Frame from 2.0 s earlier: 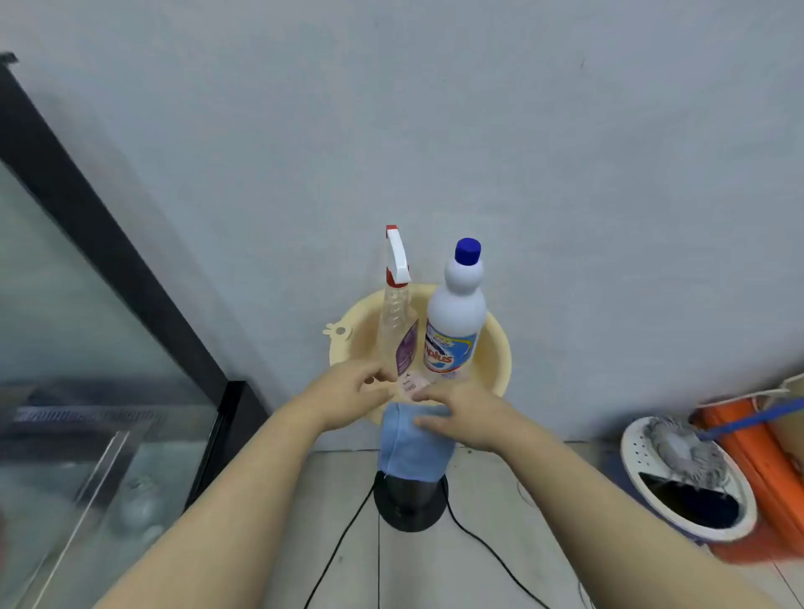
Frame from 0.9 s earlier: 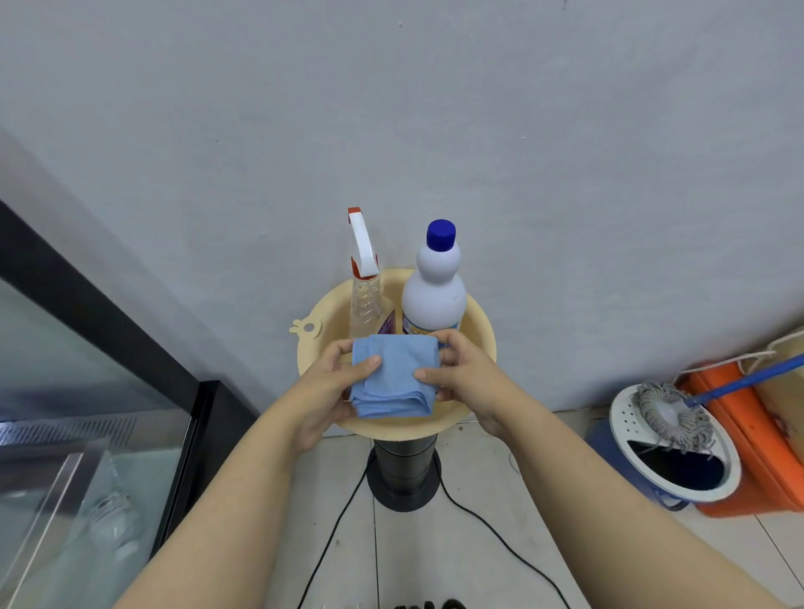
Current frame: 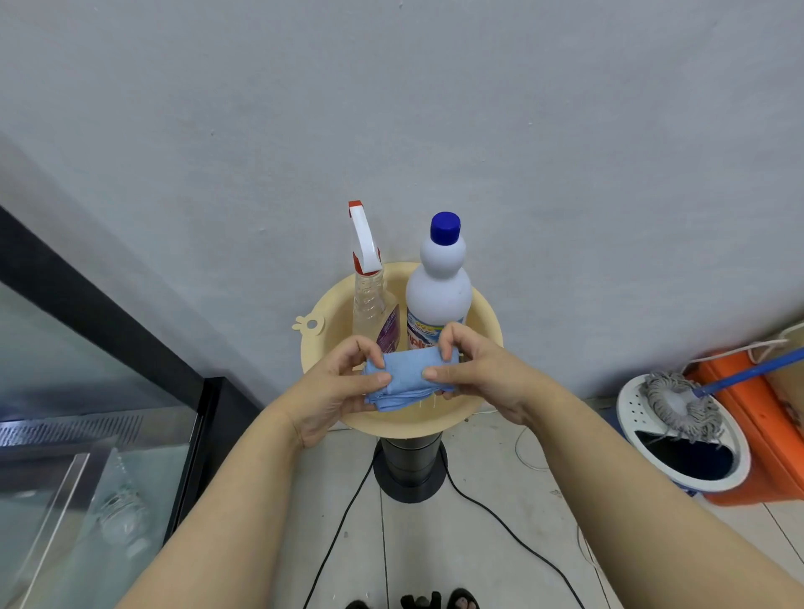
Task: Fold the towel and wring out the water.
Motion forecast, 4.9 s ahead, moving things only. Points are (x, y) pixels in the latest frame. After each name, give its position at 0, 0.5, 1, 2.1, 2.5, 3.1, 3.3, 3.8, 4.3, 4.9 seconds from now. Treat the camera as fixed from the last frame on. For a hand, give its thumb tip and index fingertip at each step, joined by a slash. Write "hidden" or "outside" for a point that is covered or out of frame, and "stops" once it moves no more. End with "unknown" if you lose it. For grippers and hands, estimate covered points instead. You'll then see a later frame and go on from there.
blue towel: (410, 377) (423, 342) (402, 386) (418, 380) (405, 366) (405, 366) (405, 369) (401, 373) (407, 359) (299, 302)
left hand: (396, 380)/(378, 365) (367, 364)/(376, 311) (381, 351)/(389, 359) (391, 356)/(405, 340) (371, 362)/(390, 347) (398, 377)/(396, 373) (400, 387)/(399, 386) (389, 412)/(396, 392) (399, 401)/(403, 378) (271, 311)/(259, 280)
right hand: (422, 374)/(443, 358) (433, 380)/(425, 376) (392, 434)/(412, 417) (415, 424)/(432, 407) (398, 411)/(414, 401) (418, 358)/(415, 350) (416, 357)/(414, 349) (409, 364)/(410, 351) (437, 378)/(434, 356) (304, 337)/(324, 293)

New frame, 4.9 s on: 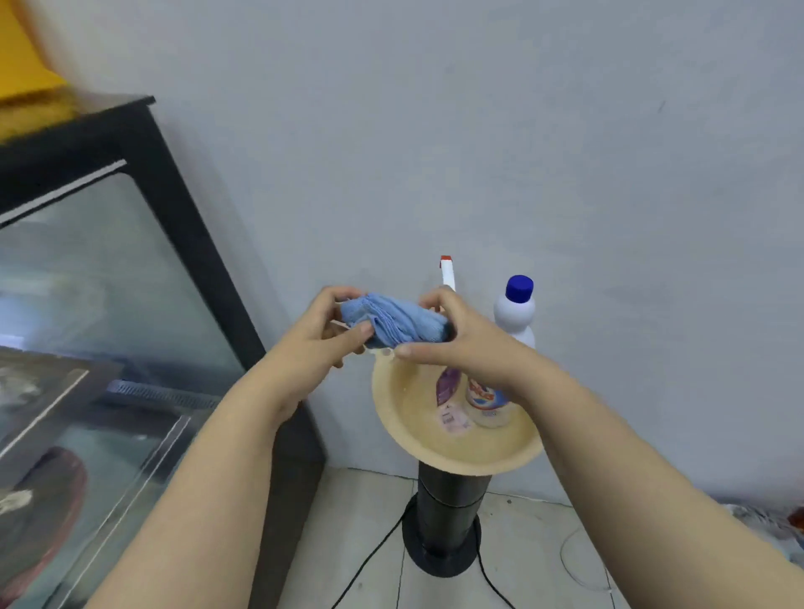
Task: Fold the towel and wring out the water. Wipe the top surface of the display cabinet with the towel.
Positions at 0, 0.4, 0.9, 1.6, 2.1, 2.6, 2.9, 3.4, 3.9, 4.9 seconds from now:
blue towel: (396, 321) outside hidden hidden hidden hidden hidden hidden outside outside
left hand: (375, 324)/(372, 299) outside unknown
right hand: (395, 347)/(415, 319) (46, 103)/(74, 144) unknown

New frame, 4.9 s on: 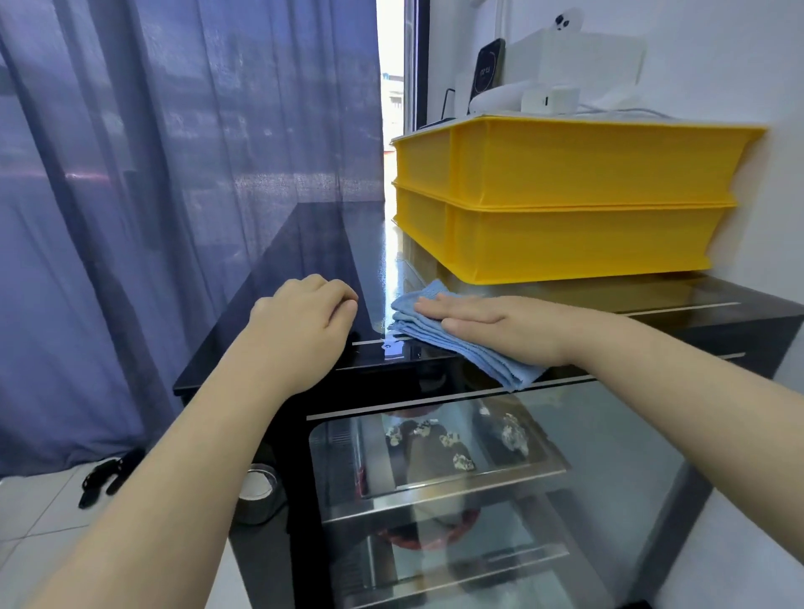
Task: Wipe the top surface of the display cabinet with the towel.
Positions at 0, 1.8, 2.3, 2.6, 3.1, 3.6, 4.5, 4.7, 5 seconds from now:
blue towel: (460, 340) (687, 299) (687, 298) (724, 298) (690, 300) (699, 295) (524, 326) (427, 343) (481, 324)
left hand: (345, 291)/(357, 293) (542, 292)/(522, 289) (655, 290)/(623, 278) unknown
right hand: (441, 326)/(412, 309) (669, 284)/(670, 279) (680, 291)/(675, 287) (720, 282)/(714, 277) (672, 283)/(674, 278) (678, 286)/(678, 283) (513, 302)/(503, 289) (403, 318)/(403, 309) (452, 310)/(456, 298)

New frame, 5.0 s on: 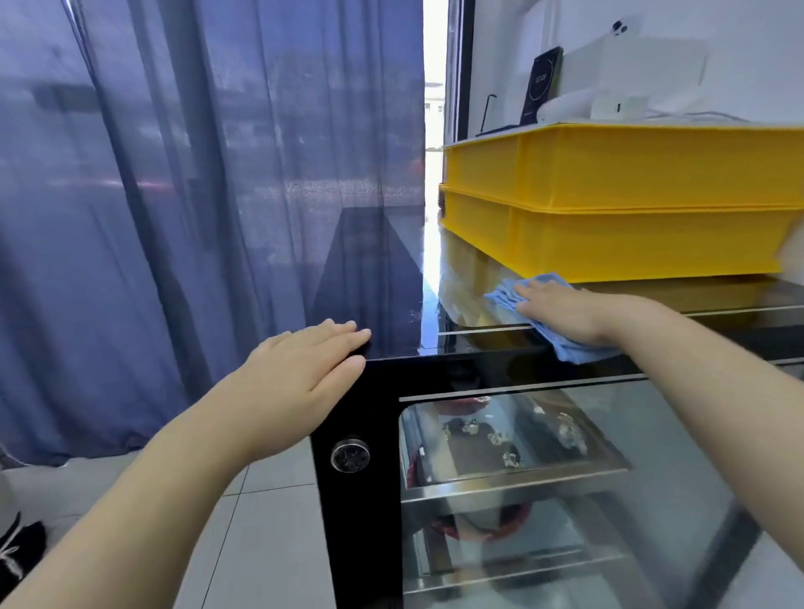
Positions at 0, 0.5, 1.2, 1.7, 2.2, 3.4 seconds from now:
blue towel: (550, 321) (491, 324) (399, 349) (390, 343) (336, 329) (315, 313)
left hand: (359, 353)/(377, 322) (295, 360)/(331, 330) (282, 317)/(323, 307) (333, 288)/(359, 282) (316, 272)/(341, 270) (341, 262)/(370, 264)
right hand: (523, 307)/(523, 296) (462, 311)/(475, 295) (375, 326)/(377, 303) (374, 325)/(378, 300) (324, 329)/(339, 303) (317, 314)/(319, 290)

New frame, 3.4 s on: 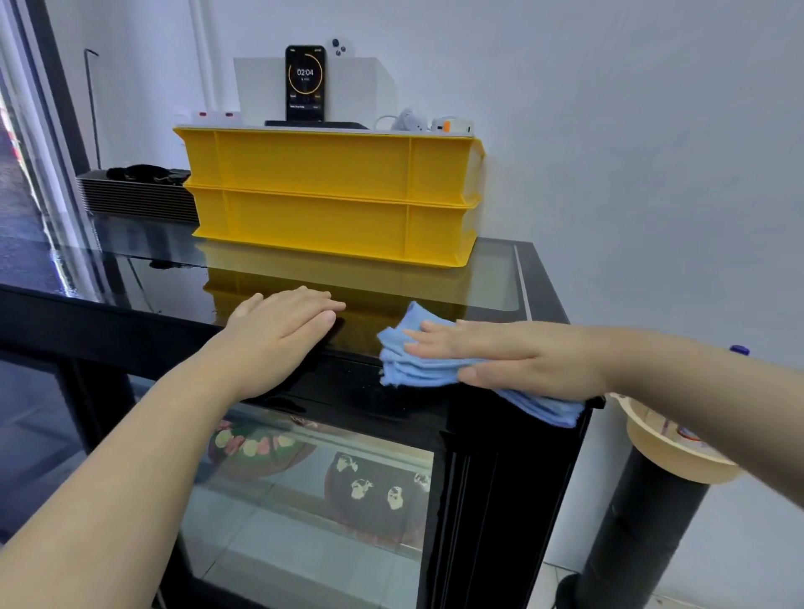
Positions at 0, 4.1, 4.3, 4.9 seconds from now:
blue towel: (465, 367) (499, 330) (531, 350) (364, 288)
left hand: (330, 305)/(350, 295) (389, 318)/(417, 307) (388, 320)/(415, 306) (165, 274)/(197, 267)
right hand: (459, 368)/(410, 344) (479, 336)/(458, 304) (516, 350)/(490, 321) (336, 301)/(338, 279)

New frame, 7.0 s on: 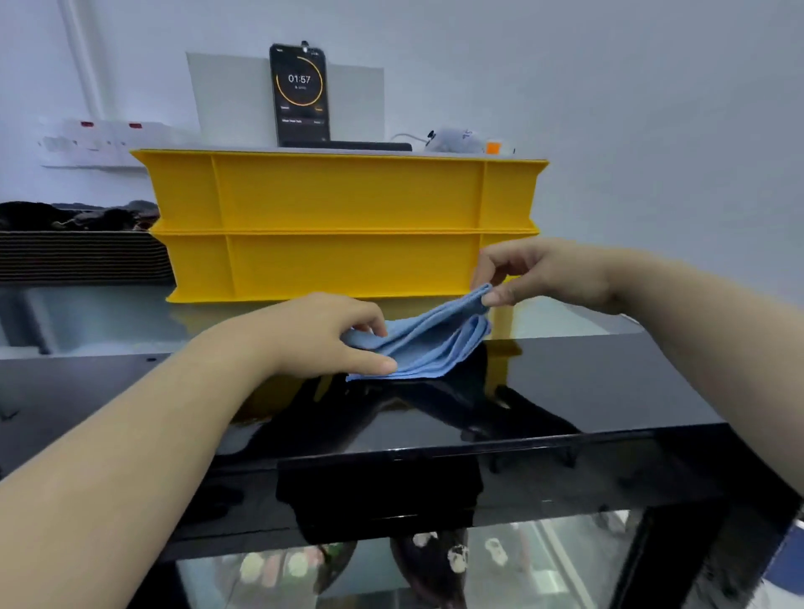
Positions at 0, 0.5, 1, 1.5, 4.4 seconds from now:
blue towel: (425, 342) (421, 271) (429, 232) (421, 230) (343, 377)
left hand: (400, 359)/(393, 337) (353, 169)/(356, 171) (335, 121)/(347, 102) (333, 140)/(338, 126) (192, 376)/(234, 345)
right hand: (479, 309)/(484, 304) (497, 161)/(501, 163) (510, 110)/(528, 109) (505, 138)/(518, 141) (353, 399)/(308, 371)

